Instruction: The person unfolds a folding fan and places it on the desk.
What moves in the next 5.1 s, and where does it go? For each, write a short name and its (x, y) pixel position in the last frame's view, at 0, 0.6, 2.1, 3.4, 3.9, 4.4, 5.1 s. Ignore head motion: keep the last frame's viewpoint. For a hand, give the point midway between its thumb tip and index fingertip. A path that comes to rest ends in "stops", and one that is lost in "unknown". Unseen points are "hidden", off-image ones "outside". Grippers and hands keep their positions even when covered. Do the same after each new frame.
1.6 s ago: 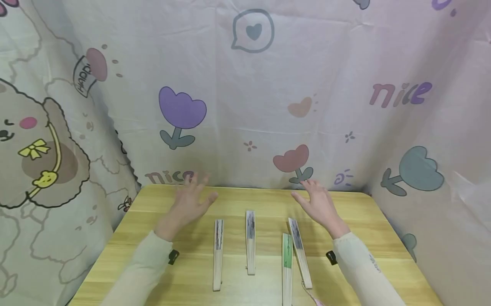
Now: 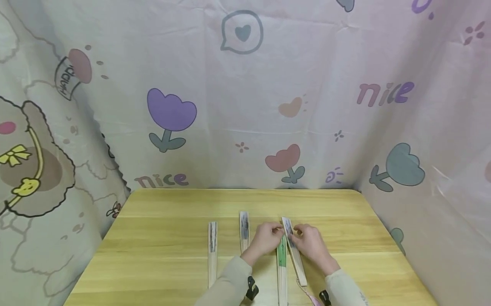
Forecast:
white blossom folding fan with pink tassel: (293, 250) (294, 248) (280, 224) (251, 211) (249, 204) (245, 196) (244, 188)
left hand: (279, 231) (283, 236) (269, 217) (234, 207) (225, 203) (211, 199) (203, 198)
right hand: (288, 235) (286, 240) (281, 218) (257, 208) (261, 204) (265, 200) (271, 200)

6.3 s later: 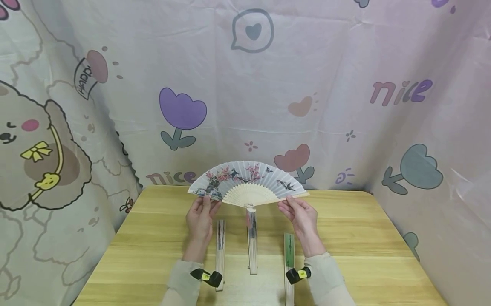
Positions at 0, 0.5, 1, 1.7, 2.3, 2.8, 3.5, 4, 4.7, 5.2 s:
white blossom folding fan with pink tassel: (248, 181) (250, 176) (264, 181) (297, 190) (315, 192) (330, 199) (335, 208) (334, 212) stops
left hand: (203, 197) (205, 199) (219, 200) (254, 200) (271, 199) (285, 201) (291, 208) (291, 209) (292, 210) (287, 208)
right hand: (284, 199) (285, 200) (297, 203) (328, 213) (346, 217) (361, 224) (367, 234) (363, 236) (362, 240) (362, 240)

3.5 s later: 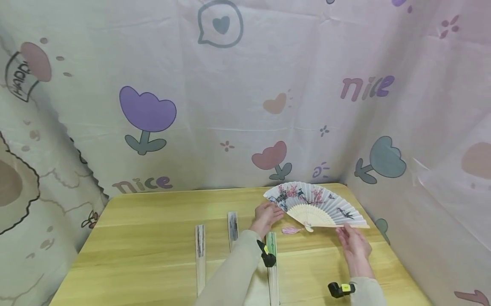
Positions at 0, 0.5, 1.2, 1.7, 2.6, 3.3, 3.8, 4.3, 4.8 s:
green folding fan: (273, 269) (273, 269) (273, 269) (273, 269) (273, 269) (273, 269) (274, 267) (277, 262) (272, 253)
left hand: (271, 206) (270, 208) (272, 208) (267, 207) (261, 231) (265, 250) (265, 251) (266, 246) (264, 235)
right hand: (343, 226) (340, 228) (340, 231) (339, 232) (293, 230) (278, 241) (273, 245) (272, 241) (268, 231)

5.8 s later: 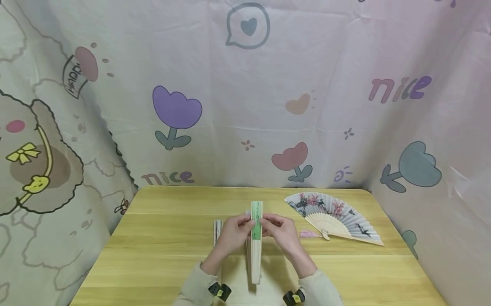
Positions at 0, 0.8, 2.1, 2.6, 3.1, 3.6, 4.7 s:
green folding fan: (256, 240) (254, 232) (256, 214) (258, 209) (258, 203) (260, 198) (260, 188)
left hand: (251, 222) (244, 218) (231, 210) (227, 208) (223, 206) (221, 204) (212, 203)
right hand: (255, 221) (255, 215) (274, 207) (279, 206) (286, 205) (293, 205) (302, 210)

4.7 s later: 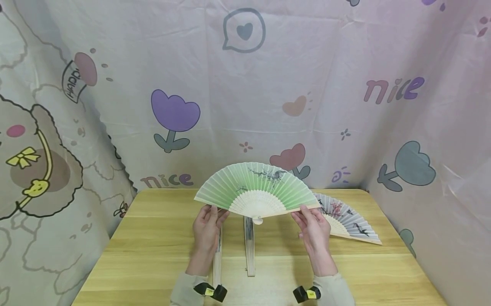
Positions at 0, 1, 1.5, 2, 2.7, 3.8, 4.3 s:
green folding fan: (258, 189) (275, 199) (294, 210) (304, 220) (306, 227) stops
left hand: (211, 205) (230, 213) (250, 218) (260, 223) (264, 230) (259, 232) (242, 223)
right hand: (300, 210) (316, 225) (332, 239) (343, 250) (344, 257) (345, 260) (317, 243)

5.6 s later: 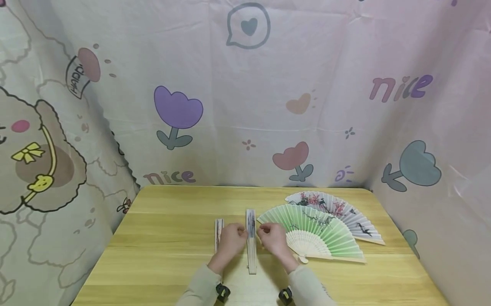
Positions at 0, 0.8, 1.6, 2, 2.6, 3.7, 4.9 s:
gray-blue patterned folding fan: (251, 241) (251, 241) (251, 236) (249, 231) (247, 226) (245, 222) (242, 224)
left hand: (242, 234) (243, 239) (242, 234) (241, 227) (238, 223) (235, 220) (237, 218)
right hand: (254, 232) (249, 237) (249, 232) (248, 227) (242, 221) (243, 218) (241, 217)

